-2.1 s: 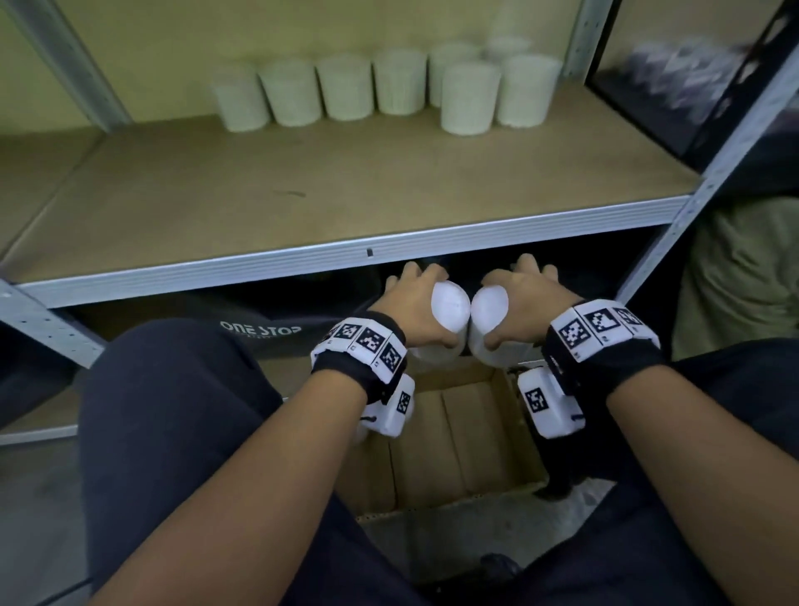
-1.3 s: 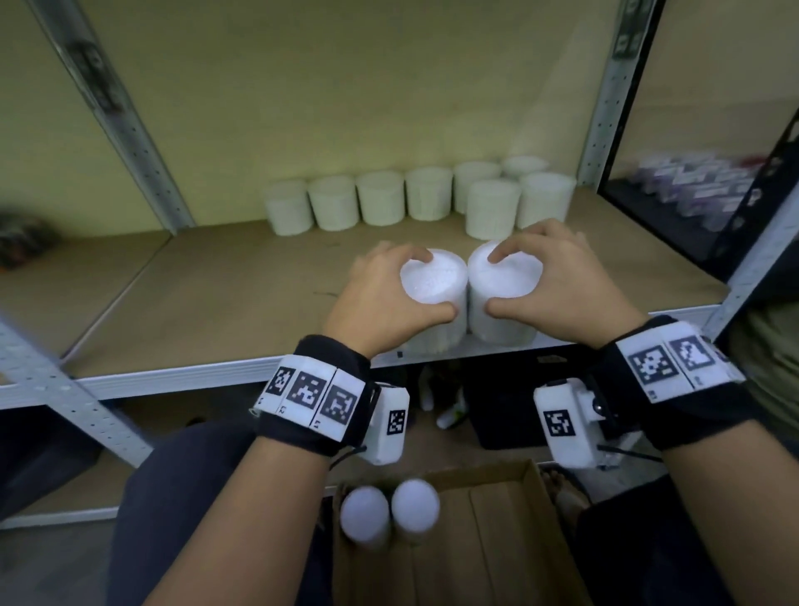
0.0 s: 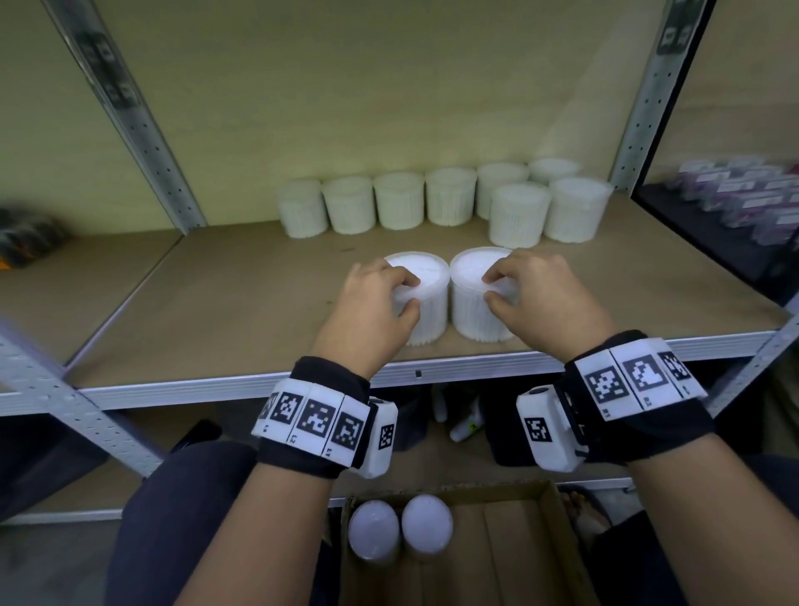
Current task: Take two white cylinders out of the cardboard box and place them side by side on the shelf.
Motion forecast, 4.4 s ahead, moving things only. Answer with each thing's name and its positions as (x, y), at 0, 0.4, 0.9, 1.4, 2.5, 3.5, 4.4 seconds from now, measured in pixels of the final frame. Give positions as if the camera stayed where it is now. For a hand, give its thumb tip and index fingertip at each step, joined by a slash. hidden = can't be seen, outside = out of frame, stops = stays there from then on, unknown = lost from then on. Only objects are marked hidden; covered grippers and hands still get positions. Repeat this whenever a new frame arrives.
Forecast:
white cylindrical tub: (419, 296) (418, 289) (415, 259) (412, 234) (406, 224) stops
white cylindrical tub: (481, 295) (474, 286) (463, 255) (457, 230) (462, 221) stops
left hand: (413, 296)/(417, 279) (411, 279)/(415, 265) (407, 248)/(409, 236) (406, 217)/(407, 208) (419, 262)/(409, 232) (392, 522)/(383, 494) (410, 573)/(395, 527)
right hand: (490, 287)/(485, 274) (477, 275)/(474, 264) (464, 242)/(463, 234) (459, 215)/(458, 212) (449, 264)/(450, 238) (431, 522)/(437, 494) (411, 554)/(409, 501)

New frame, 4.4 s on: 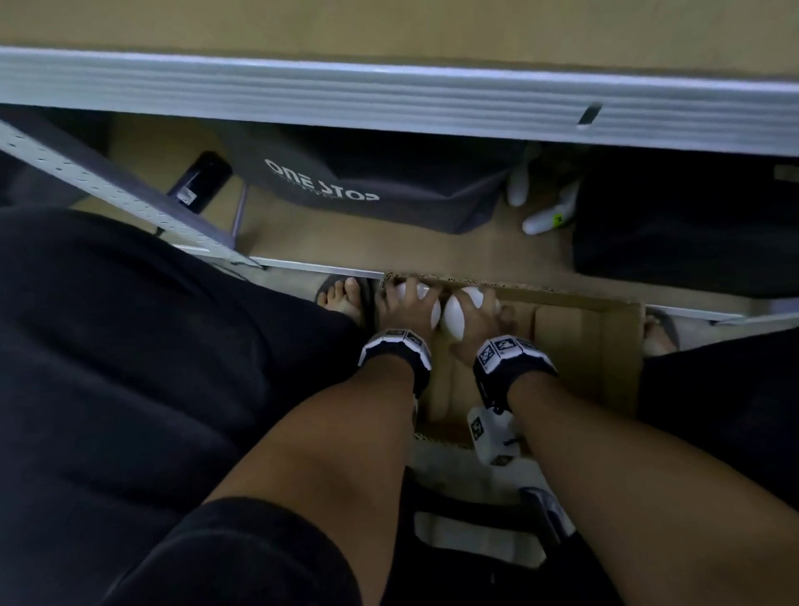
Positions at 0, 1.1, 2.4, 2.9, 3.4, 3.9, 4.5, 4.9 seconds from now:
white cylindrical tub: (419, 306) (471, 281) outside outside outside outside outside outside
white cylindrical tub: (463, 314) (520, 293) outside outside outside outside outside outside
left hand: (447, 361)/(437, 315) (474, 340)/(469, 252) outside outside outside outside outside outside
right hand: (452, 345)/(458, 293) (510, 354)/(518, 279) outside outside outside outside outside outside

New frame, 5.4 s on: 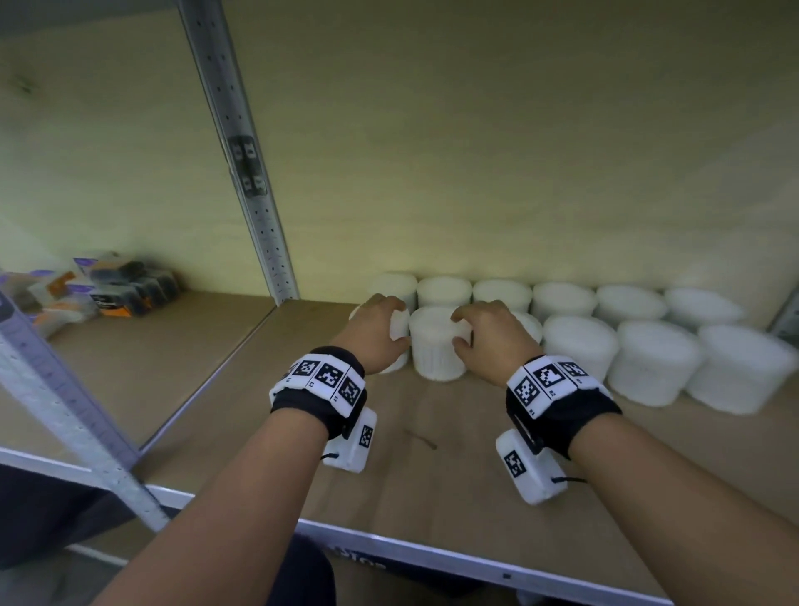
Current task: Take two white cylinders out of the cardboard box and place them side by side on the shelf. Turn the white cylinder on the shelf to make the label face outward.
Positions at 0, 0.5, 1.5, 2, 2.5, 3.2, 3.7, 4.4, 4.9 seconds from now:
white cylindrical tub: (742, 369) (742, 369) (725, 369) stops
left hand: (409, 338)/(404, 306) (585, 334)/(571, 304) (697, 356)/(669, 331) stops
right hand: (457, 337)/(454, 317) (654, 332)/(655, 318) (729, 353)/(747, 341) (745, 360)/(747, 342) (728, 342)/(745, 334) (766, 352)/(724, 336) (726, 345)/(743, 335) (727, 341)/(753, 334) (729, 348)/(733, 332)

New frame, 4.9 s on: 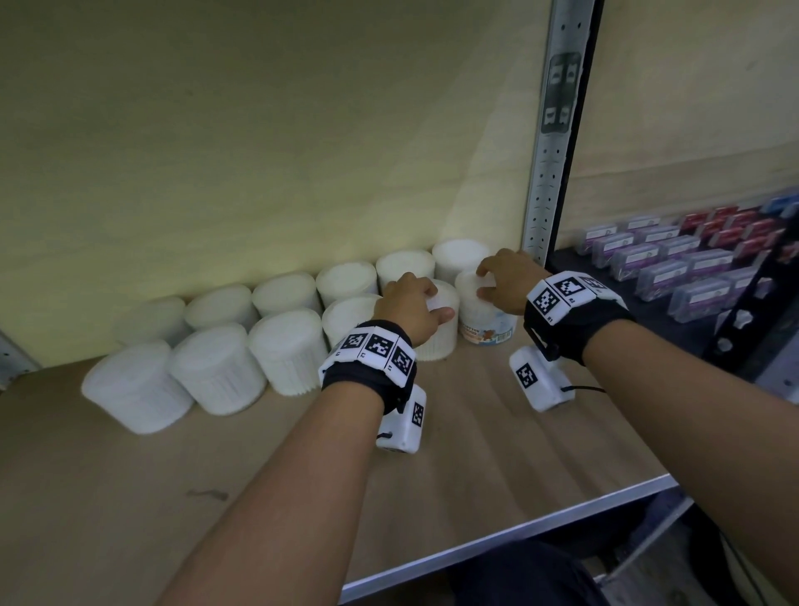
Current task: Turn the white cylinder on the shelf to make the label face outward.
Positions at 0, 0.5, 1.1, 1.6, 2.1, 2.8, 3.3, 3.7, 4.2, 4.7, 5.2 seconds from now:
white cylindrical tub: (486, 307) (486, 308) (487, 308) (488, 308) (488, 308) (491, 308) (490, 308) (490, 307) (490, 308) (494, 314) (543, 373)
white cylindrical tub: (434, 321) (434, 321) (434, 321) (433, 321) (434, 321) (432, 326) (434, 323) (431, 322) (432, 322) (436, 329) (468, 388)
left hand: (451, 309)/(432, 289) (449, 308)/(432, 289) (451, 309)/(432, 289) (443, 313)/(436, 288) (450, 294)/(430, 283) (414, 318)/(457, 302) (452, 303)/(429, 282) (416, 301)/(441, 279) (443, 308)/(430, 283) (449, 314)/(435, 288) (490, 375)/(469, 342)
right hand: (475, 291)/(480, 274) (480, 280)/(487, 262) (476, 290)/(487, 269) (486, 292)/(479, 271) (488, 289)/(478, 267) (483, 291)/(478, 270) (482, 292)/(478, 270) (482, 289)/(478, 270) (482, 292)/(479, 271) (486, 299)/(483, 277) (536, 353)/(528, 318)

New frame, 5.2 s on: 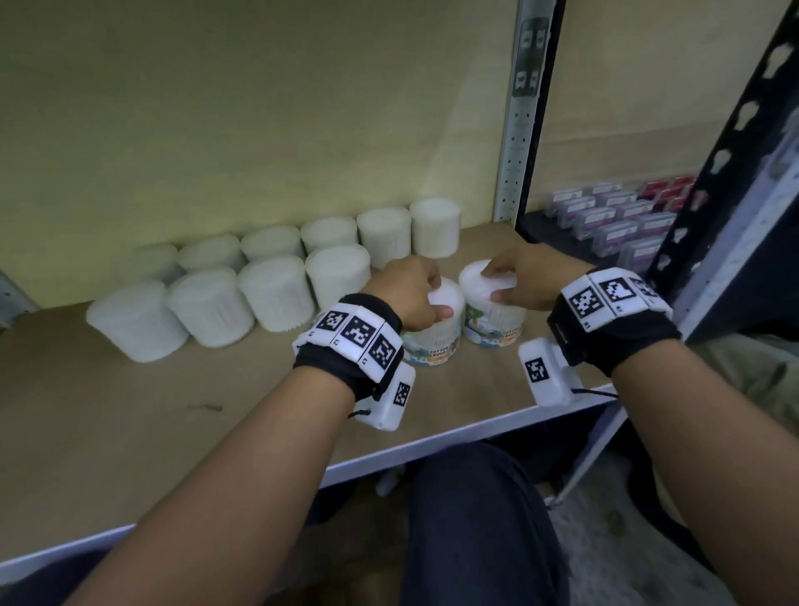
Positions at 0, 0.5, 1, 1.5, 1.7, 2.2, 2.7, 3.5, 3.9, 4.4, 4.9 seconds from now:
white cylindrical tub: (493, 305) (524, 346) (526, 349) (550, 307) stops
white cylindrical tub: (433, 324) (456, 371) (454, 370) (447, 380) stops
left hand: (450, 309)/(435, 284) (482, 359)/(460, 330) (476, 345)/(461, 323) (329, 297)/(323, 275) (280, 280)/(272, 259) (285, 273)/(272, 259) stops
right hand: (491, 291)/(487, 265) (528, 340)/(515, 309) (526, 339)/(514, 313) (374, 253)/(386, 239) (322, 251)/(344, 227) (313, 272)/(338, 251) (329, 271)/(327, 247) (322, 270)/(345, 264) (333, 258)/(327, 247) (318, 274)/(346, 258) (343, 265)/(323, 248)

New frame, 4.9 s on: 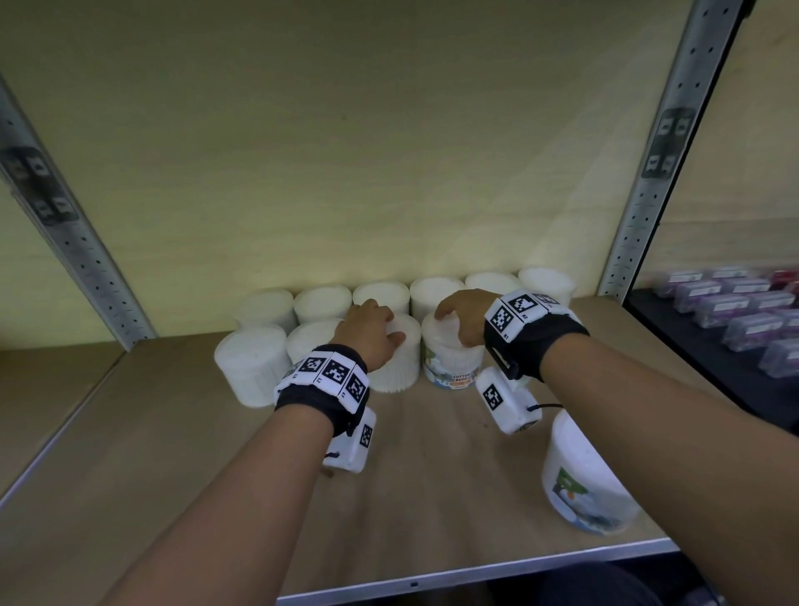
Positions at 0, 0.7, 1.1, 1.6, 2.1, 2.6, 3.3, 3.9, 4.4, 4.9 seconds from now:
white cylindrical tub: (393, 354) (395, 353) (394, 353) (394, 353) (391, 354) (392, 359) (394, 433) (412, 502) (412, 502) (412, 494)
white cylindrical tub: (451, 351) (452, 350) (453, 351) (451, 350) (452, 351) (453, 356) (476, 430) (507, 497) (510, 498) (507, 508)
left hand: (402, 330)/(388, 315) (410, 330)/(393, 314) (405, 340)/(398, 317) (407, 329)/(389, 311) (386, 341)/(406, 320) (390, 349)/(407, 326) (398, 424)/(417, 388) (422, 497)/(438, 450) (424, 501)/(437, 449) (323, 405)/(325, 369)
right hand: (465, 331)/(439, 310) (468, 335)/(441, 309) (467, 335)/(440, 311) (468, 336)/(441, 313) (466, 334)/(441, 314) (466, 339)/(441, 315) (484, 419)/(457, 372) (521, 488)/(480, 427) (523, 493)/(480, 435) (394, 380)/(388, 360)

